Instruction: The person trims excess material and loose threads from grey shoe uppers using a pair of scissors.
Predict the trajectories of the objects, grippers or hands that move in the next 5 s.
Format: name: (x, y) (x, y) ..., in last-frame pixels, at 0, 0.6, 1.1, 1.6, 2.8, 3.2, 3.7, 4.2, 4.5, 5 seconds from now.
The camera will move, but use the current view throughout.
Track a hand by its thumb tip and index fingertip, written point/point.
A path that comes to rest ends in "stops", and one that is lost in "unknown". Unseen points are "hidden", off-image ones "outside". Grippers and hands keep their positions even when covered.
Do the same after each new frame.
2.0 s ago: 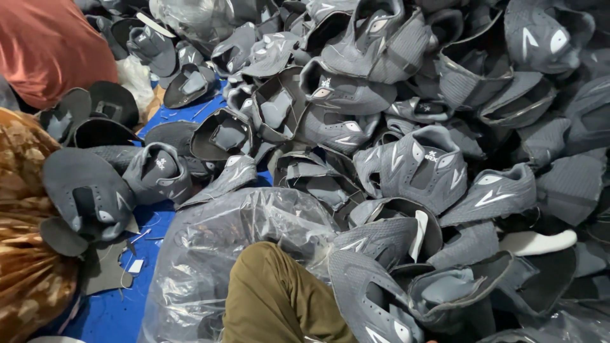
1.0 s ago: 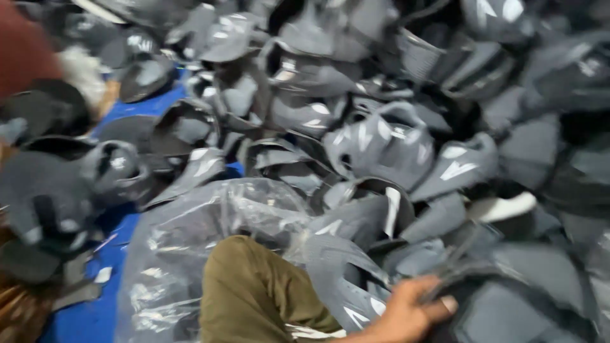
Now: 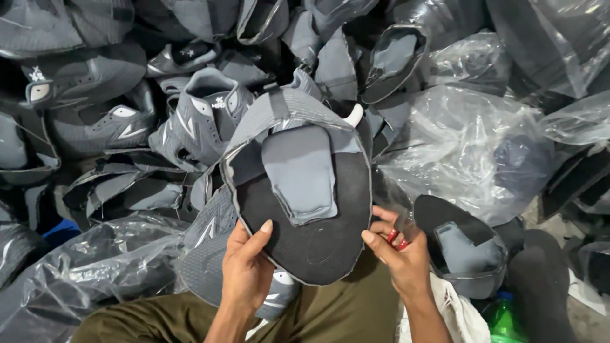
grey shoe upper with black lining: (299, 189) (363, 246) (376, 244) (363, 209) (459, 244) stops
grey shoe upper with black lining: (304, 201) (304, 201) (304, 201) (304, 201) (304, 201) (294, 212) (375, 247) (381, 274) (379, 278) (378, 268)
red-handled thread scissors: (397, 239) (457, 216) (467, 228) (439, 248) (386, 224) (381, 256) (373, 301) outside (396, 292) (375, 285)
left hand: (267, 225)/(270, 201) (332, 247)/(342, 235) (314, 234)/(317, 208) (312, 197)/(305, 180) (215, 284)/(187, 276) (220, 278)/(224, 276) (212, 291)/(192, 287) (359, 287)/(328, 246) (362, 291)/(336, 253) (362, 295)/(343, 262)
right hand: (368, 234)/(376, 209) (436, 216)/(422, 202) (437, 226)/(437, 223) (430, 251)/(426, 251) (371, 224)/(372, 213) (299, 189)/(309, 177) (385, 289)/(368, 271) outside/(353, 318) (376, 305)/(386, 273) (372, 294)/(379, 273)

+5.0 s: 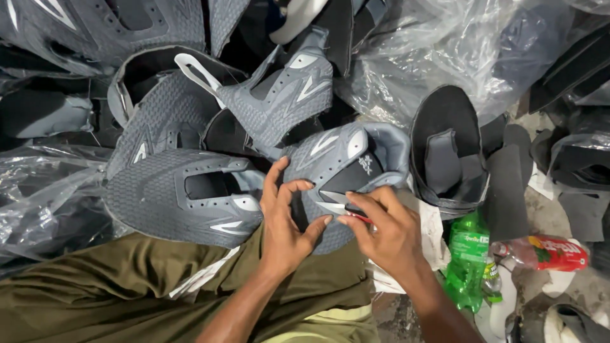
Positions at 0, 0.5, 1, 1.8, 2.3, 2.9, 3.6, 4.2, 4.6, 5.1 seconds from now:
grey shoe upper with black lining: (341, 181) (340, 180) (340, 179) (337, 185) (338, 185) (369, 153) (420, 109) (347, 183) (343, 182) (338, 183)
red-handled thread scissors: (345, 209) (335, 202) (334, 202) (355, 217) (381, 218) (414, 204) (532, 108) (426, 184) (422, 187) (412, 190)
left hand: (328, 219)/(306, 186) (328, 217)/(306, 195) (329, 216)/(305, 197) (287, 198)/(268, 179) (310, 181)/(304, 161) (351, 128)/(343, 112) (342, 163)/(321, 121) (332, 160)/(333, 129) (348, 190)/(335, 179) (346, 174)/(339, 174)
right hand: (341, 219)/(349, 195) (338, 209)/(343, 195) (335, 208)/(342, 197) (346, 220)/(354, 207) (359, 224)/(367, 194) (382, 206)/(405, 163) (487, 104)/(502, 125) (394, 191)/(401, 178) (391, 195)/(393, 183) (385, 194)/(392, 181)

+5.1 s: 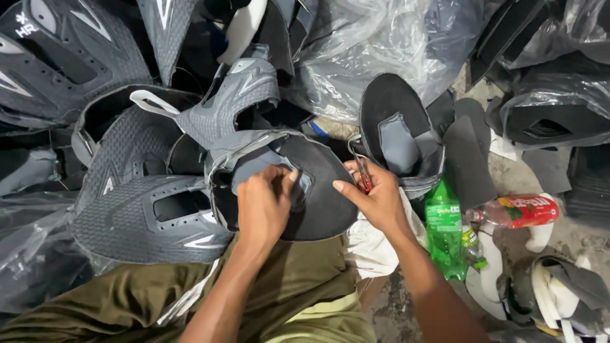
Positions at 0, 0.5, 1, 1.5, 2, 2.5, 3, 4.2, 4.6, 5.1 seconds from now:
red-handled thread scissors: (363, 175) (351, 180) (324, 181) (325, 180) (322, 188) (319, 197) (322, 195) (326, 199) stops
left hand: (293, 175)/(287, 176) (297, 170)/(296, 169) (296, 173)/(297, 177) (294, 173)/(298, 179) (293, 174)/(296, 180) (295, 173)/(297, 178) (205, 54)/(208, 57) (232, 161)/(232, 142) (238, 166)/(240, 148) (176, 131)/(176, 134)
right hand: (338, 185)/(344, 171) (332, 196)/(340, 156) (324, 193)/(329, 170) (323, 192)/(331, 174) (322, 199)/(328, 180) (315, 205)/(323, 191) (315, 216)/(320, 185) stops

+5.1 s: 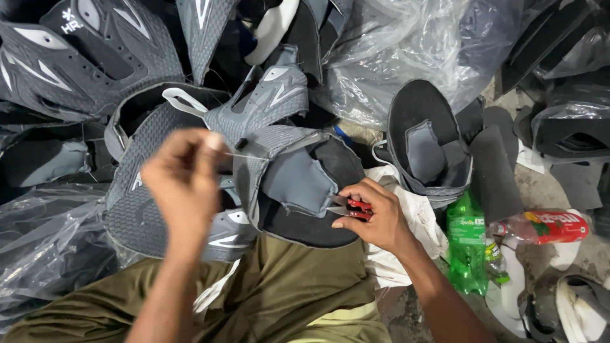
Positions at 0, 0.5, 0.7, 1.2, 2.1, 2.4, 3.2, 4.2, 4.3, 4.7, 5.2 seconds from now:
grey shoe upper with black lining: (299, 187) (298, 189) (297, 192) (299, 191) (285, 193) (286, 192) (306, 196) (315, 150) (296, 145) (247, 111) (208, 123)
red-handled thread scissors: (351, 208) (351, 209) (350, 211) (348, 207) (275, 167) (284, 167) (370, 175) (342, 247) (347, 219) (365, 123) (320, 150)
left hand: (212, 136)/(212, 139) (110, 149)/(72, 123) (249, 193)/(239, 169) (262, 169)/(257, 162) (249, 166)/(245, 164) (228, 165)/(226, 166) (189, 173)/(172, 163) (270, 161)/(257, 127) (245, 150)/(236, 113) (195, 141)/(213, 109) (193, 177)/(183, 137)
right hand: (334, 225)/(344, 195) (333, 226)/(344, 197) (333, 229)/(343, 199) (332, 225)/(343, 197) (270, 183)/(285, 160) (277, 179)/(293, 162) (346, 182)/(350, 173) (334, 228)/(326, 217) (370, 184)/(375, 175) (327, 143)/(330, 114) (300, 162)/(309, 119)

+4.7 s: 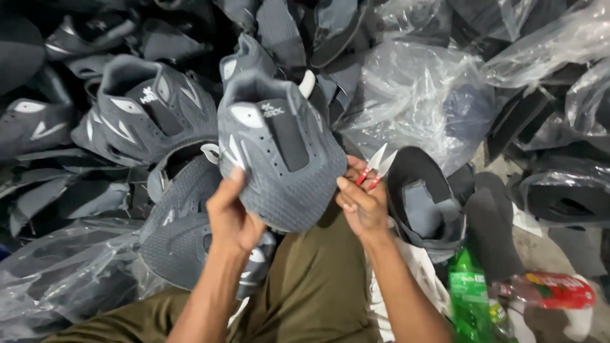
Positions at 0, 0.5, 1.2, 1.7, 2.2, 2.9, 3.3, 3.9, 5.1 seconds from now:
grey shoe upper with black lining: (280, 154) (249, 162) (277, 191) (290, 186) (290, 192) stops
red-handled thread scissors: (374, 170) (337, 186) (347, 191) (336, 166) (331, 166) (324, 166) (329, 173) (339, 185) (328, 209)
left hand: (242, 173)/(255, 152) (233, 203)/(227, 173) (249, 225)/(252, 195) (273, 203)/(272, 184) (279, 207)/(247, 189) (285, 206)/(257, 183) (297, 205)/(288, 188) (292, 200)/(289, 205) (258, 213)/(243, 207)
right hand: (342, 184)/(345, 161) (321, 194)/(329, 161) (329, 199)/(338, 181) (329, 171)/(327, 158) (325, 165)/(330, 163) (315, 175)/(321, 166) (328, 186)/(330, 184) (331, 199)/(330, 174) (322, 217)/(329, 197)

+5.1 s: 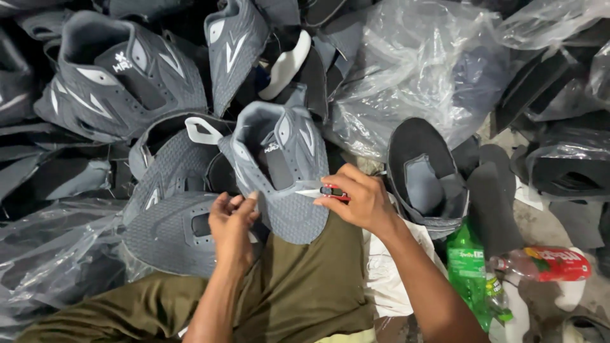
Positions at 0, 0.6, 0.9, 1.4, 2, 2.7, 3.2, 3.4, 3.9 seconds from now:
grey shoe upper with black lining: (281, 171) (286, 176) (285, 181) (313, 179) (313, 178) (328, 185) (340, 181) (342, 182) (320, 192)
red-handled thread scissors: (324, 192) (312, 171) (315, 188) (359, 174) (361, 176) (378, 193) (334, 188) (328, 179) (348, 181)
left hand: (249, 196)/(233, 189) (268, 181)/(264, 163) (267, 182)/(263, 160) (299, 188)/(261, 156) (225, 157)/(227, 166) (257, 171)/(267, 164) (275, 177)/(284, 170) (276, 178)/(284, 172) (222, 173)/(223, 171)
right hand: (318, 202)/(326, 180) (299, 186)/(311, 160) (304, 198)/(312, 178) (328, 175)/(337, 150) (333, 173)/(345, 152) (362, 191)/(378, 168) (324, 195)/(346, 190) (325, 187)/(344, 190) (357, 174)/(337, 183)

